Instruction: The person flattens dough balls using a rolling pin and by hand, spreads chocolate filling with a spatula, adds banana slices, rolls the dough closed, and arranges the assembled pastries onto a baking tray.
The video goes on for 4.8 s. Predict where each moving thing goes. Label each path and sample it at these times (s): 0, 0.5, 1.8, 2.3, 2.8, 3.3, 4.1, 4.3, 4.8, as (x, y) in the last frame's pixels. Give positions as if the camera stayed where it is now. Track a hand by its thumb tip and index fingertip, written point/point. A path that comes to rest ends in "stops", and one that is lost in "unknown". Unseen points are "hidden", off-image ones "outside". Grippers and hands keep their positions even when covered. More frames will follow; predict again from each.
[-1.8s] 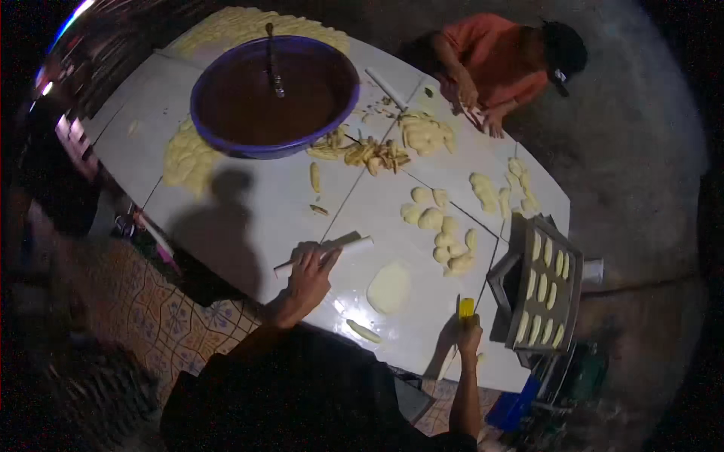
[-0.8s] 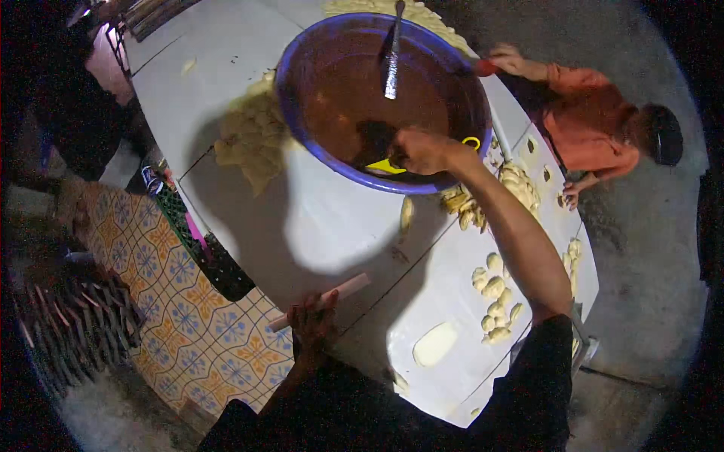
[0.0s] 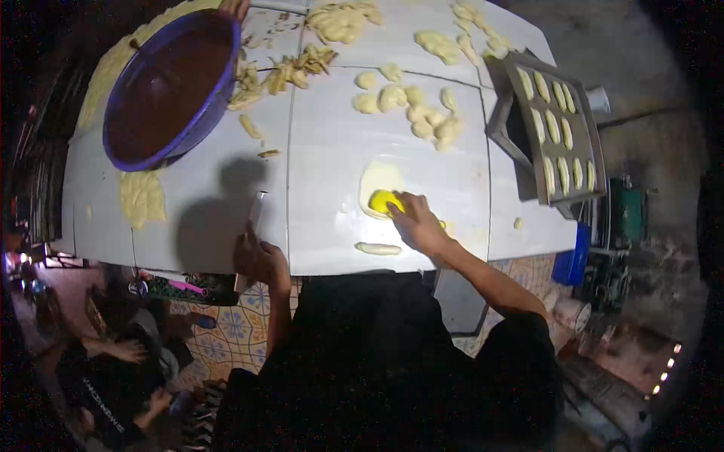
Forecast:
yellow spatula: (405, 209) (458, 209) (481, 180) stops
rolled dough pastry: (378, 249) (378, 249) (378, 249) (378, 249) (378, 249) (378, 249) (377, 249) (374, 249) (338, 222)
piece of pastry dough: (381, 189) (381, 189) (381, 189) (379, 194) (377, 187) (379, 163) (375, 240) (371, 239) (338, 210)
small banana slice: (268, 154) (268, 154) (379, 187) (378, 198) hidden hidden hidden hidden hidden
left hand: (257, 242)/(245, 220) (259, 240)/(242, 221) (369, 186)/(373, 179) (367, 200)/(369, 193) (367, 195)/(374, 175) (371, 130)/(349, 107) (360, 245)/(369, 225) (368, 251)/(368, 227) (271, 224)/(264, 212)
right hand: (397, 221)/(389, 201) (449, 222)/(444, 200) (383, 191)/(381, 183) (387, 204)/(385, 196) (391, 198)/(387, 184) (386, 137)/(400, 120) (398, 245)/(382, 225) (388, 255)/(381, 232) (339, 239)/(325, 211)

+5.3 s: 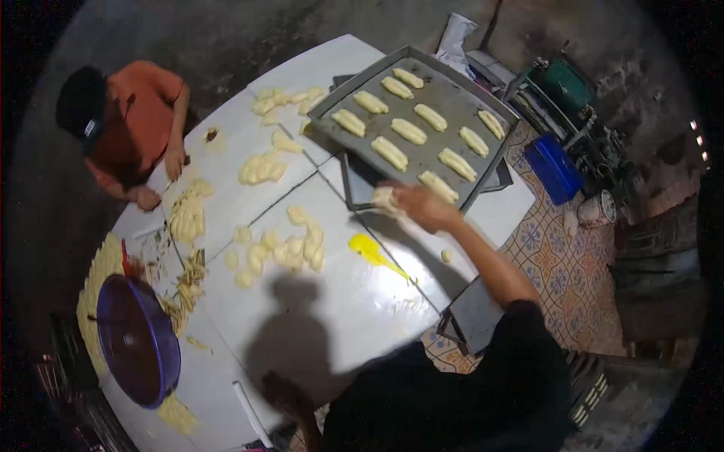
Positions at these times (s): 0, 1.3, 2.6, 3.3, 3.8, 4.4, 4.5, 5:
metal baking tray of pastries: (413, 130) (424, 140) (458, 178) (498, 209) hidden hidden hidden hidden
rolled dough pastry: (385, 206) (427, 203) hidden hidden hidden hidden hidden hidden
piece of pastry dough: (387, 197) (426, 198) hidden hidden hidden hidden hidden hidden
left hand: (285, 383)/(275, 374) (352, 189)/(339, 188) (405, 87)/(422, 79) (254, 157)/(265, 153) (149, 175)/(156, 172) (77, 131)/(77, 128) (76, 124)/(76, 121) (82, 129)/(82, 127)
right hand: (393, 202)/(382, 192) (483, 173)/(484, 161) (397, 223)/(397, 224) (442, 261)/(454, 258) (197, 161)/(196, 162) (118, 76)/(126, 66) (128, 56)/(136, 43) (121, 65)/(125, 58)

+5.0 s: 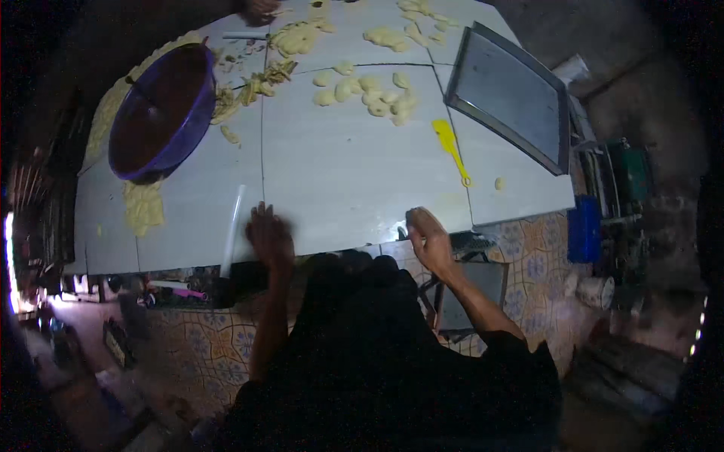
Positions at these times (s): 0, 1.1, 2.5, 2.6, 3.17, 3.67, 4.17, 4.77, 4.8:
white rolling pin: (232, 231) (232, 231) (240, 230) (248, 232) (343, 207) (338, 147) (295, 161) (236, 239) (236, 239)
yellow spatula: (452, 150) (452, 150) (452, 150) (452, 150) (452, 150) (452, 150) (455, 152) (309, 92) (282, 86)
piece of pastry dough: (325, 98) (328, 94) (348, 186) stops
left hand: (274, 216)/(269, 203) (276, 230)/(270, 220) (260, 234)/(238, 223) (260, 240)/(247, 229) (331, 220)/(328, 200) (328, 107)/(305, 87) (308, 160)/(310, 133) (253, 235)/(241, 216) (254, 234)/(243, 217)
right hand: (408, 225)/(414, 202) (329, 105)/(326, 95) (370, 205)/(364, 179) (369, 204)/(363, 176) (370, 214)/(367, 196) (370, 132)/(370, 119) (452, 157)/(461, 148) (337, 93)/(343, 99) (309, 86)/(318, 91)

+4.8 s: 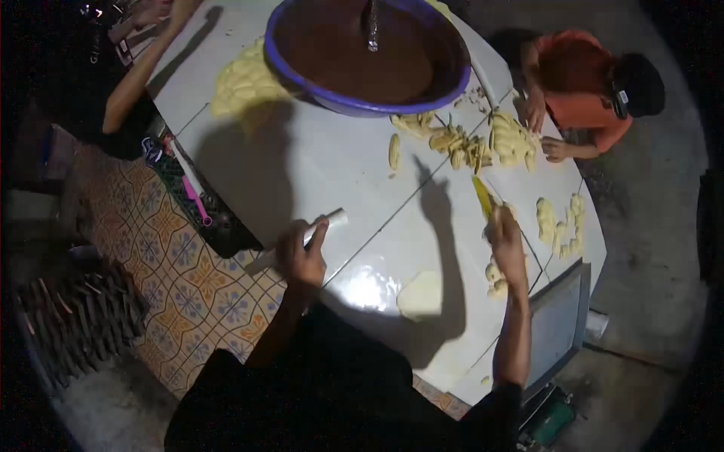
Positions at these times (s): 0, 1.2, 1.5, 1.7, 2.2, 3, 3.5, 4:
white rolling pin: (296, 242) (291, 237) (291, 238) (290, 236) (275, 236) (300, 230) (338, 214) (338, 214)
yellow spatula: (490, 209) (469, 304) (441, 326) (443, 336) (494, 357) (494, 357) (486, 346) (434, 248)
long banana slice: (394, 153) (394, 153) (394, 153) (394, 153) (394, 153) (394, 153) (392, 189) (400, 203)
left hand: (308, 241)/(317, 220) (301, 233)/(306, 213) (300, 224)/(306, 202) (295, 219)/(305, 198) (284, 232)/(293, 212) (285, 228)/(288, 204) (382, 182)/(389, 168) (391, 206)/(396, 192)
right hand: (490, 214)/(484, 214) (455, 313)/(445, 292) (414, 321)/(422, 301) (418, 330)/(430, 313) (454, 275)/(462, 263) (475, 300)/(483, 285) (476, 350)/(481, 347) (407, 240)/(411, 239)

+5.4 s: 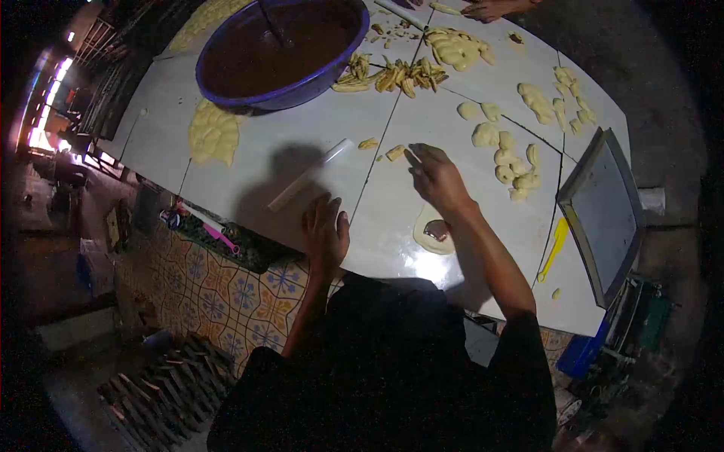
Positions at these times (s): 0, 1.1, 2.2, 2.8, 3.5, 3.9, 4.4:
piece of pastry dough: (436, 229) (436, 229) (432, 224) (435, 216) (435, 228) (421, 275) (421, 275)
long banana slice: (395, 153) (434, 209) hidden hidden hidden hidden hidden
left hand: (339, 215)/(334, 202) (389, 208)/(392, 196) (418, 222)/(428, 208) (430, 220)/(421, 187) (419, 234)/(434, 215) (364, 220)/(368, 207) (362, 213)/(364, 202)
right hand: (421, 171)/(414, 153) (438, 210)/(435, 198) (443, 230)/(439, 219) (436, 222)/(452, 201) (444, 240)/(441, 219) (434, 204)/(447, 179) (470, 149)/(473, 135)

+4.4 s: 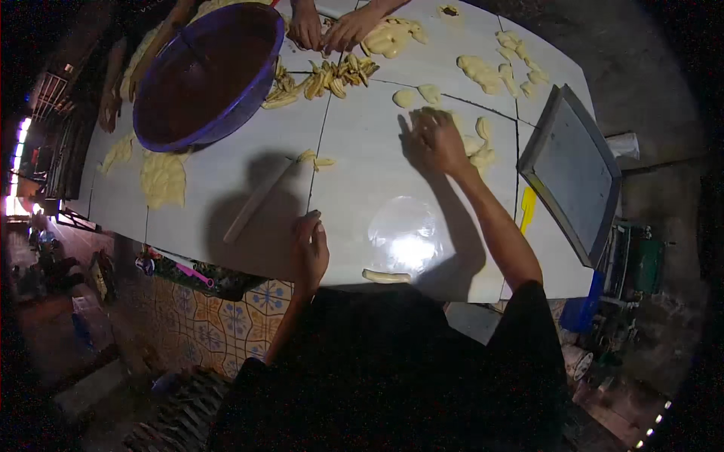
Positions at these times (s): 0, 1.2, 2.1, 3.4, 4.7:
white rolling pin: (260, 200) (260, 200) (385, 239) (384, 185) (263, 246)
yellow spatula: (526, 215) (526, 215) (526, 215) (523, 215) (219, 86)
piece of pastry dough: (430, 122) (395, 226) (401, 224) stops
left hand: (317, 223)/(317, 212) (390, 234)/(385, 201) (362, 239)/(367, 224) (379, 191)/(406, 164) (278, 242)/(270, 224)
right hand: (413, 136)/(415, 120) (402, 241)/(410, 213) (417, 244)/(421, 219) (513, 216)/(524, 203) (238, 65)/(239, 68)

